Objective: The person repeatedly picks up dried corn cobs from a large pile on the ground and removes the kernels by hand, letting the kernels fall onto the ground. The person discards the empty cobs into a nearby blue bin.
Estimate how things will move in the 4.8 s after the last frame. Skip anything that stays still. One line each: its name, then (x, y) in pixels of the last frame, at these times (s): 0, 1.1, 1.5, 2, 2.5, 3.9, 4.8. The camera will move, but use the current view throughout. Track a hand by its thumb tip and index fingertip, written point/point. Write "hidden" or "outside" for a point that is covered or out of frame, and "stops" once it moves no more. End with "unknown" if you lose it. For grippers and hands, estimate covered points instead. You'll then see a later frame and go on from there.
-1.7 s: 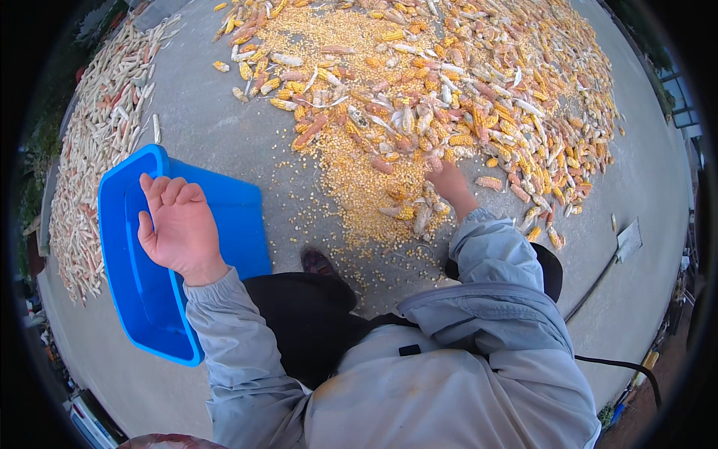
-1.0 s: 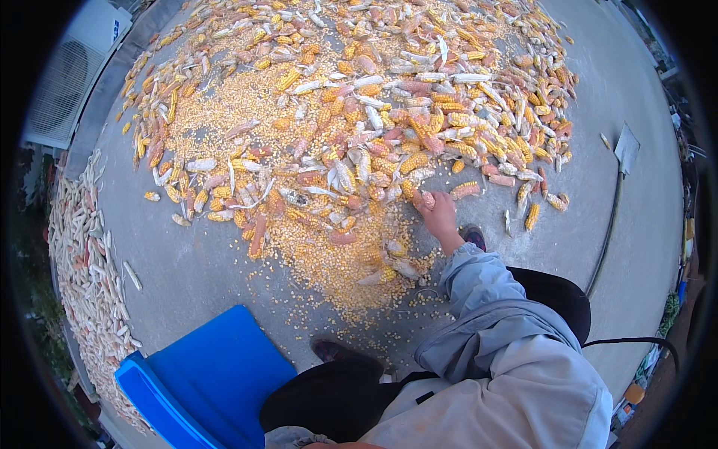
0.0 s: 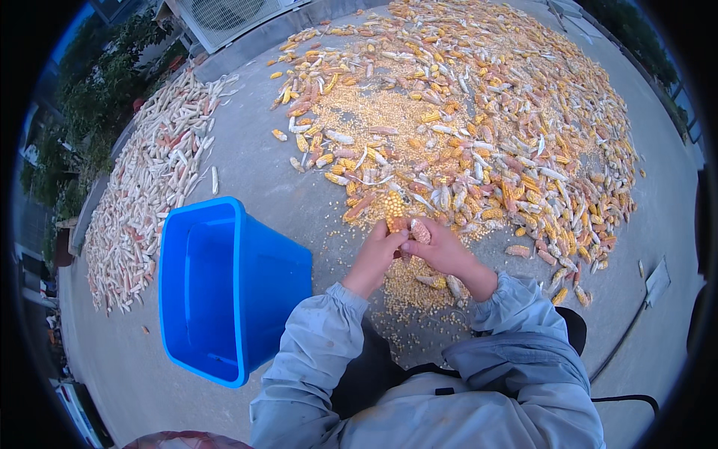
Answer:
bare pinkish corn cob: (420, 231) (439, 192) (440, 198) (429, 207) (443, 203) (448, 199) (443, 207)
partly shelled yellow corn cob: (395, 217) (423, 236) (432, 240) (422, 240) stops
left hand: (402, 230)/(402, 219) (433, 246)/(434, 250) (443, 250)/(438, 250) (436, 250)/(429, 254) (433, 247)/(431, 252) (431, 249)/(425, 237) (433, 251)/(419, 233)
right hand: (405, 242)/(405, 222) (416, 191)/(416, 193) (414, 207)/(425, 193) (412, 210)/(418, 204) (422, 200)/(421, 203) (429, 200)/(430, 202) (424, 199)/(417, 194)

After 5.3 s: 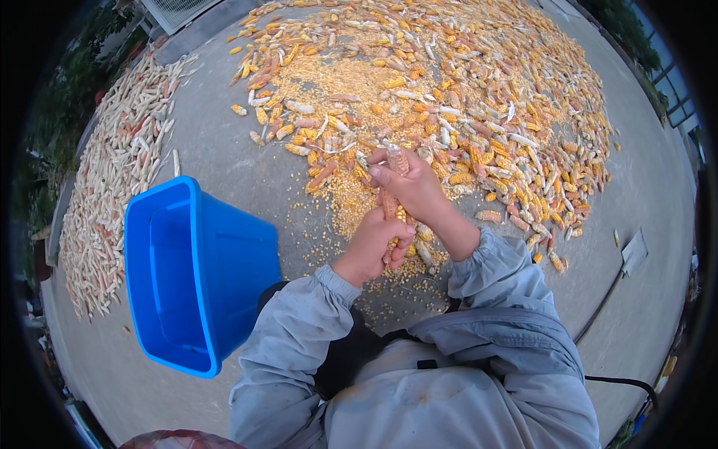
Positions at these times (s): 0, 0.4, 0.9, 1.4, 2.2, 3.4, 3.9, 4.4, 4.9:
bare pinkish corn cob: (398, 165) (402, 164) (417, 161) (404, 162) (413, 167) (391, 181) (394, 177) (393, 174) (413, 170)
partly shelled yellow corn cob: (390, 216) (391, 205) (377, 199) (382, 215) (353, 193) (346, 168) (348, 173) (356, 172) (386, 195)
left hand: (407, 228)/(409, 223) (402, 212)/(397, 213) (382, 207)/(391, 218) (382, 214)/(395, 226) (340, 184)/(368, 189) (347, 180)/(368, 185) (369, 193)/(379, 191) (371, 191)/(379, 192) (372, 210)/(391, 234)
right hand: (373, 170)/(373, 162) (380, 164)/(378, 157) (397, 149)/(385, 149) (380, 170)/(377, 159) (389, 165)/(381, 159) (373, 194)/(369, 167) (385, 192)/(375, 178) (381, 192)/(375, 176) (412, 148)/(383, 137)

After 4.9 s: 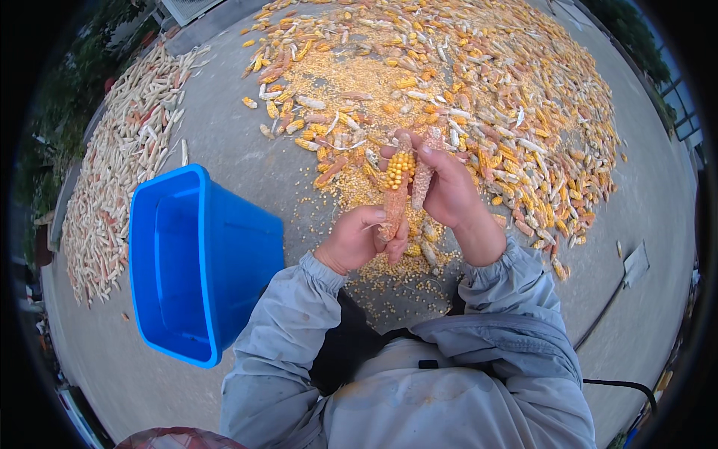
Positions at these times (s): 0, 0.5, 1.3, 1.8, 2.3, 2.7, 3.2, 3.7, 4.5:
bare pinkish corn cob: (424, 168) (416, 156) (427, 151) (393, 191) (405, 172) (413, 164) (411, 171) (415, 173) (409, 169)
partly shelled yellow corn cob: (396, 191) (398, 197) (409, 205) (391, 220) (393, 208) (393, 199) (396, 202) (394, 195) (398, 206)
left hand: (383, 205)/(400, 230) (410, 216)/(405, 225) (407, 222)/(402, 237) (404, 228)/(395, 237) (402, 220)/(393, 228) (404, 218)/(396, 231) (399, 216)/(387, 214) (403, 212)/(397, 217) (413, 223)/(406, 231)
right hand: (425, 146)/(395, 134) (397, 161)/(392, 145) (404, 159)/(399, 145) (382, 198)/(375, 174) (395, 171)/(388, 159) (400, 161)/(390, 155) (401, 158)/(390, 151) (401, 157)/(392, 147) (389, 172)/(390, 152)

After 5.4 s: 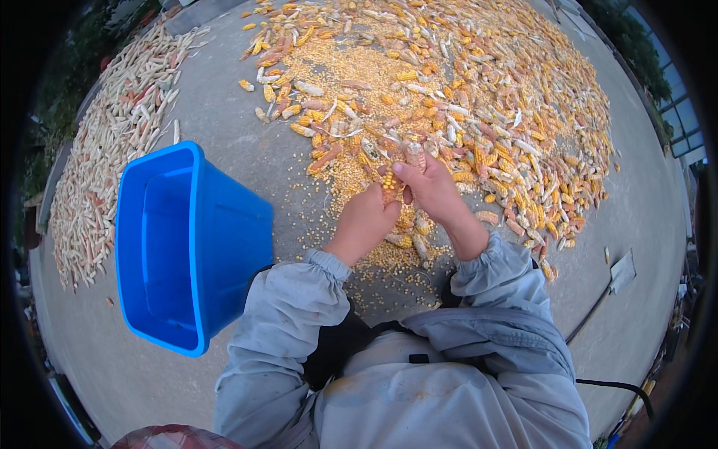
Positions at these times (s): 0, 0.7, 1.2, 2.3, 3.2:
left hand: (394, 203)/(380, 203) (396, 206)/(401, 200) (399, 205)/(399, 206) (397, 209)/(404, 196) (395, 205)/(398, 197)
right hand: (396, 166)/(394, 162) (396, 169)/(390, 164) (408, 156)/(390, 157) (403, 164)/(394, 148) (394, 166)/(384, 146)

